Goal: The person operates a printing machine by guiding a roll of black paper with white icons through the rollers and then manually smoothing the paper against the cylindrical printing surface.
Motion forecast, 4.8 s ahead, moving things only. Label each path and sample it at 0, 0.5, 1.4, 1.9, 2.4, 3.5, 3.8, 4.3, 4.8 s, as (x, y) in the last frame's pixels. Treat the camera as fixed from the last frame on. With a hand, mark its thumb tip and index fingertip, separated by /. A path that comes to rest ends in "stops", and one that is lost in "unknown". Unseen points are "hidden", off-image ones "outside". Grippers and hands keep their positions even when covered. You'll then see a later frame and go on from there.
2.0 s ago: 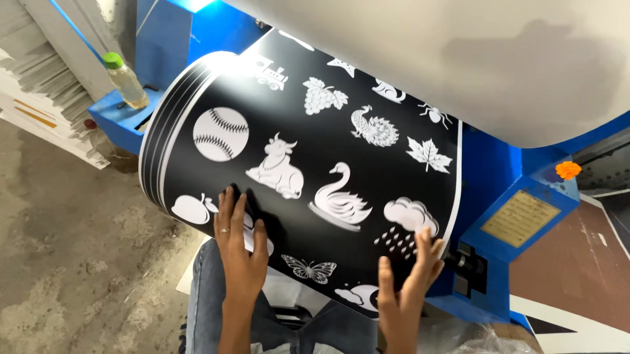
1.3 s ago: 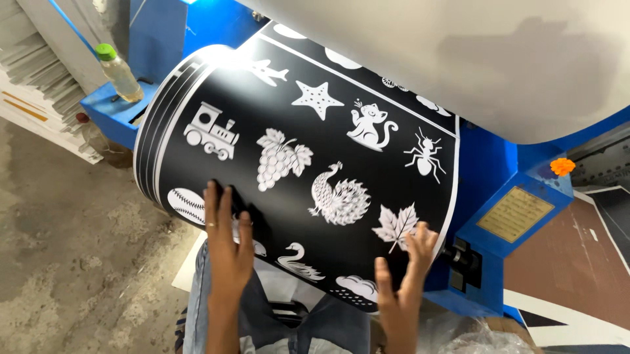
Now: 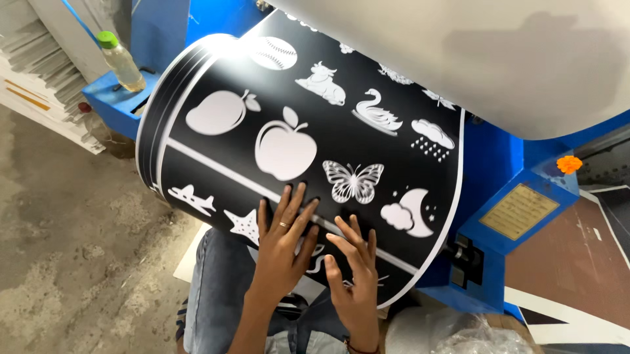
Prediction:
left hand: (314, 230)/(314, 202) (267, 211)/(243, 179) (313, 230)/(305, 194) (269, 215)/(241, 181) (287, 217)/(260, 183) (325, 236)/(317, 197) (298, 221)/(275, 184) (325, 236)/(317, 200) (272, 217)/(263, 186)
right hand: (329, 257)/(327, 236) (389, 258)/(391, 237) (364, 253)/(370, 231) (396, 252)/(410, 233) (363, 249)/(375, 223) (363, 253)/(375, 225) (384, 250)/(397, 225) (351, 255)/(357, 233) (390, 260)/(394, 240)

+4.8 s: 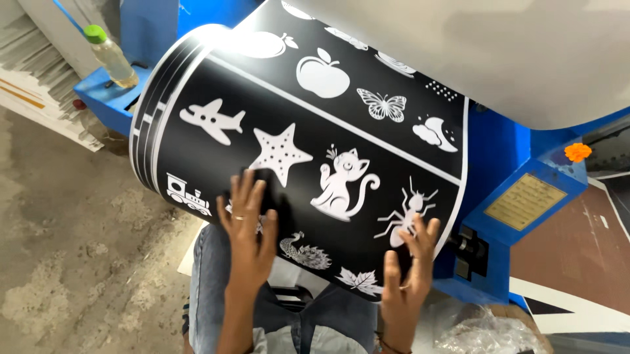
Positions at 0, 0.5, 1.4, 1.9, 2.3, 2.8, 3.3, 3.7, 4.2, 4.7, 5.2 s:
left hand: (270, 211)/(260, 180) (260, 207)/(235, 178) (296, 218)/(292, 188) (238, 200)/(207, 179) (309, 221)/(309, 190) (252, 205)/(225, 179) (295, 208)/(276, 177) (325, 224)/(310, 188) (321, 224)/(301, 185) (265, 201)/(241, 171) (278, 203)/(255, 174)
right hand: (391, 254)/(395, 234) (397, 253)/(405, 233) (375, 255)/(378, 234) (400, 249)/(429, 220) (350, 246)/(376, 211) (421, 244)/(451, 223) (403, 238)/(430, 215) (360, 247)/(384, 216) (394, 249)/(417, 222) (419, 244)/(443, 221) (393, 245)/(412, 218)

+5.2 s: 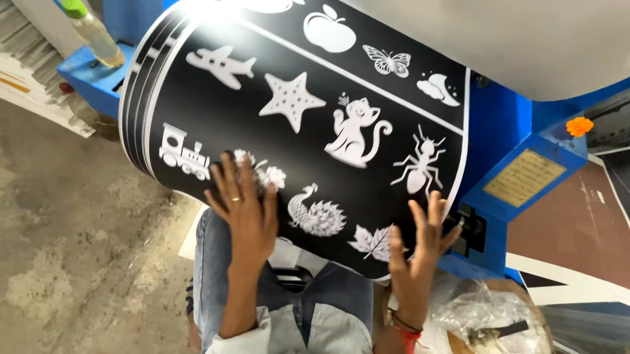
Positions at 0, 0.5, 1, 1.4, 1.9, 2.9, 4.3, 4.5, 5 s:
left hand: (272, 189)/(248, 159) (329, 212)/(317, 174) (306, 200)/(288, 164) (282, 194)/(256, 162) (308, 200)/(285, 164) (289, 198)/(289, 169) (311, 207)/(296, 170) (269, 193)/(249, 160) (290, 198)/(279, 165)
right hand: (390, 230)/(410, 202) (354, 236)/(366, 204) (381, 235)/(403, 203) (418, 227)/(450, 203) (394, 227)/(429, 200) (373, 228)/(392, 198) (334, 232)/(346, 202) (388, 222)/(404, 200) (380, 230)/(382, 212)

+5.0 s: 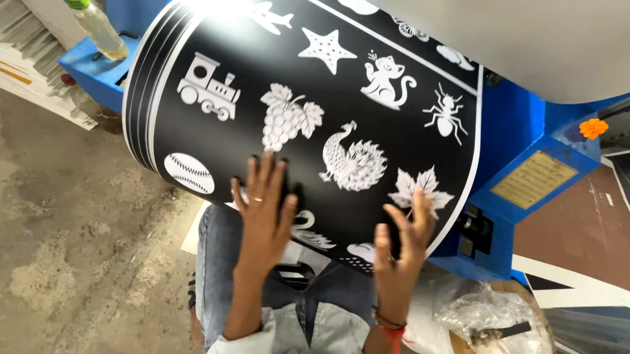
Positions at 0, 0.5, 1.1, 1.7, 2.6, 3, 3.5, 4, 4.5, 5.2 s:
left hand: (291, 195)/(280, 162) (283, 194)/(265, 162) (278, 194)/(263, 162) (302, 202)/(291, 166) (236, 180)/(217, 155) (319, 204)/(318, 176) (229, 188)/(212, 160) (259, 183)/(217, 158) (271, 183)/(235, 154) (261, 183)/(233, 153)
right hand: (382, 228)/(384, 210) (370, 238)/(365, 222) (358, 246)/(355, 226) (349, 245)/(349, 224) (428, 235)/(428, 219) (360, 229)/(359, 212) (420, 235)/(435, 213) (416, 230)/(434, 206) (390, 233)/(404, 205) (409, 228)/(424, 205)

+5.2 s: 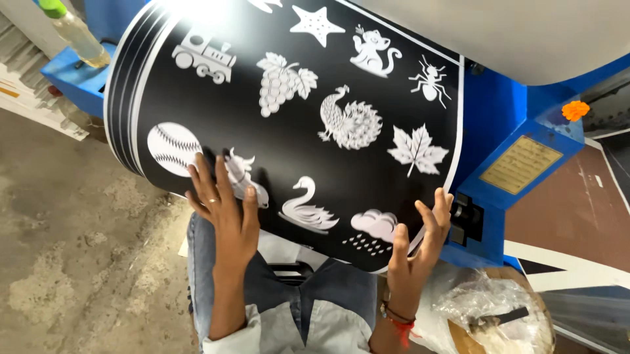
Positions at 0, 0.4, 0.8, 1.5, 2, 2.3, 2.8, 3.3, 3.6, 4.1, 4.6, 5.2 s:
left hand: (251, 186)/(221, 157) (293, 197)/(268, 161) (277, 192)/(256, 158) (264, 193)/(243, 161) (268, 192)/(237, 161) (234, 180)/(188, 163) (307, 205)/(281, 167) (297, 199)/(282, 164) (301, 165)/(289, 128) (336, 101)/(355, 71) (321, 91)/(323, 55) (286, 64)/(279, 32)
right hand: (401, 226)/(415, 202) (364, 224)/(375, 200) (380, 232)/(395, 205) (368, 236)/(376, 213) (381, 231)/(385, 212) (356, 232)/(359, 211) (350, 233)/(350, 212) (374, 226)/(375, 205) (367, 206)/(372, 180) (350, 159)/(344, 122) (354, 113)/(352, 75) (403, 117)/(403, 92)

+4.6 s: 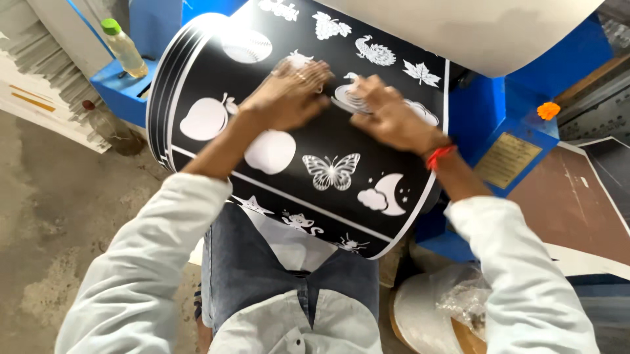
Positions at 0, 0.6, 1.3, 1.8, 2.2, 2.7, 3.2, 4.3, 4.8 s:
roll of black paper with white icons: (298, 128) (298, 127) (303, 122) (317, 123) (316, 123) (319, 120) (324, 122) (321, 121) (313, 132)
left hand: (325, 104)/(327, 73) (294, 81)/(288, 55) (323, 185)/(315, 151) (316, 186)/(308, 155) (310, 186)/(302, 157) (304, 184)/(296, 157) (302, 184)/(297, 160) (328, 195)/(322, 169) (314, 187)/(303, 155)
right hand: (354, 122)/(352, 89) (398, 125)/(397, 103) (348, 181)/(358, 155) (387, 181)/(393, 167) (394, 186)/(407, 177) (400, 175)/(402, 167) (408, 176)/(406, 169) (399, 183)/(397, 175) (416, 213)/(411, 192)

